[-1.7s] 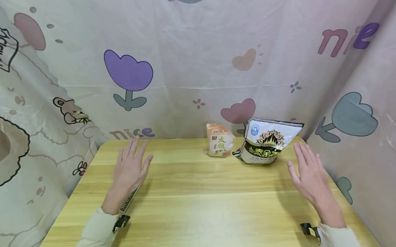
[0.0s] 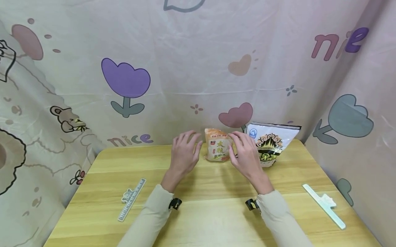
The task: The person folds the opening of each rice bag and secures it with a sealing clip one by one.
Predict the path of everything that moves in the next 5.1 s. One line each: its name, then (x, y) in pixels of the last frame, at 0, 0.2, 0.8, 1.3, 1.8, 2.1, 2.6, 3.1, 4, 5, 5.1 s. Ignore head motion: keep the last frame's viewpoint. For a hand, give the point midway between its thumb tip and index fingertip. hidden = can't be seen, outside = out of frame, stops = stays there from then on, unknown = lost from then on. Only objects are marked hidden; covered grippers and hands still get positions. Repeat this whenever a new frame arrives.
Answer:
small orange and white rice bag: (217, 146) (217, 146) (214, 144) (214, 146) (212, 149) (208, 152) (203, 162) (197, 170) stops
left hand: (197, 138) (200, 136) (204, 131) (206, 134) (203, 141) (200, 145) (194, 153) (188, 157) (187, 159) (193, 158) (193, 158)
right hand: (226, 141) (222, 139) (218, 132) (216, 134) (214, 141) (211, 145) (206, 154) (200, 159) (198, 161) (204, 164) (206, 165)

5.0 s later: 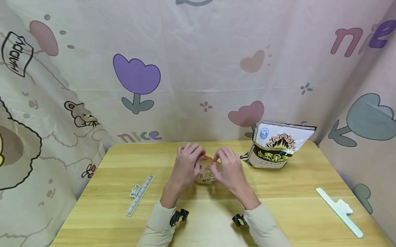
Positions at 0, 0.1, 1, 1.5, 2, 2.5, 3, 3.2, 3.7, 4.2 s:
right hand: (212, 163) (214, 165) (216, 168) (203, 161) (207, 163) (219, 171) (211, 164) (203, 161) (205, 163) (215, 168)

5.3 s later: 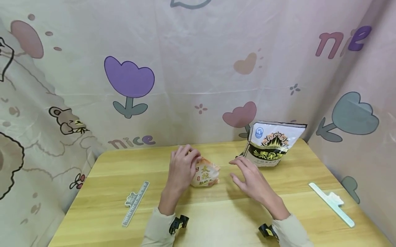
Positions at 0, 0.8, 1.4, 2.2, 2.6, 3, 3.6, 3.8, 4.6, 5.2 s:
mint green sealing clip: (333, 203) (333, 203) (333, 203) (333, 203) (333, 203) (333, 203) (333, 203) (333, 203) (329, 197) (327, 197)
right hand: (227, 171) (260, 184) (278, 184) (296, 184) (307, 187) (318, 191) (324, 194) (328, 194) (334, 198) (332, 198)

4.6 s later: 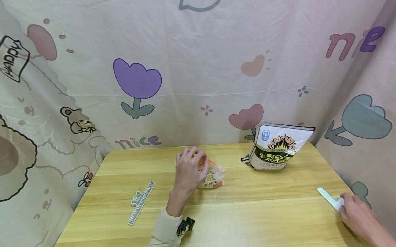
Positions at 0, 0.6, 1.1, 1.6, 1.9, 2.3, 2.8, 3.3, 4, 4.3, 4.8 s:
mint green sealing clip: (337, 204) (336, 204) (337, 204) (337, 204) (330, 198) (327, 197) (317, 193) (300, 183) (285, 174) (280, 172) (274, 163)
right hand: (343, 204) (341, 204) (341, 202) (336, 201) (328, 199) (318, 196) (308, 192) (300, 188) (285, 181) (280, 177) (270, 169)

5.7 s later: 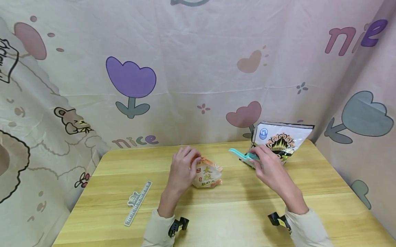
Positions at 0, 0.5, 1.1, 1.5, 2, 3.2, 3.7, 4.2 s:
mint green sealing clip: (247, 158) (235, 158) (222, 157) (218, 160) (213, 162) (210, 164) stops
left hand: (197, 159) (197, 159) (197, 160) (197, 159) (195, 158) (188, 157) stops
right hand: (247, 158) (236, 156) (224, 156) (220, 157) (215, 159) (211, 160) stops

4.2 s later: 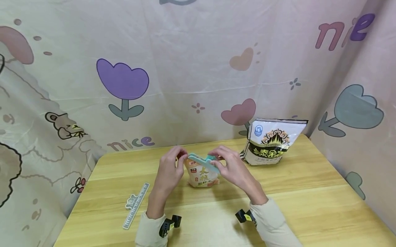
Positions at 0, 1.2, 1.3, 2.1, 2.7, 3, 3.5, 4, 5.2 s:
small orange and white rice bag: (202, 172) (194, 173) (193, 172) (164, 165) (148, 160) (144, 159) stops
mint green sealing clip: (205, 163) (190, 157) (188, 156) (156, 147) (139, 143) (135, 143) (132, 144) (138, 145) (143, 146)
left hand: (183, 157) (179, 157) (177, 156) (145, 148) (127, 145) (123, 145) (119, 146) (120, 146) (166, 151)
right hand: (206, 161) (190, 158) (188, 158) (156, 149) (140, 145) (135, 144) (132, 145) (139, 145) (190, 154)

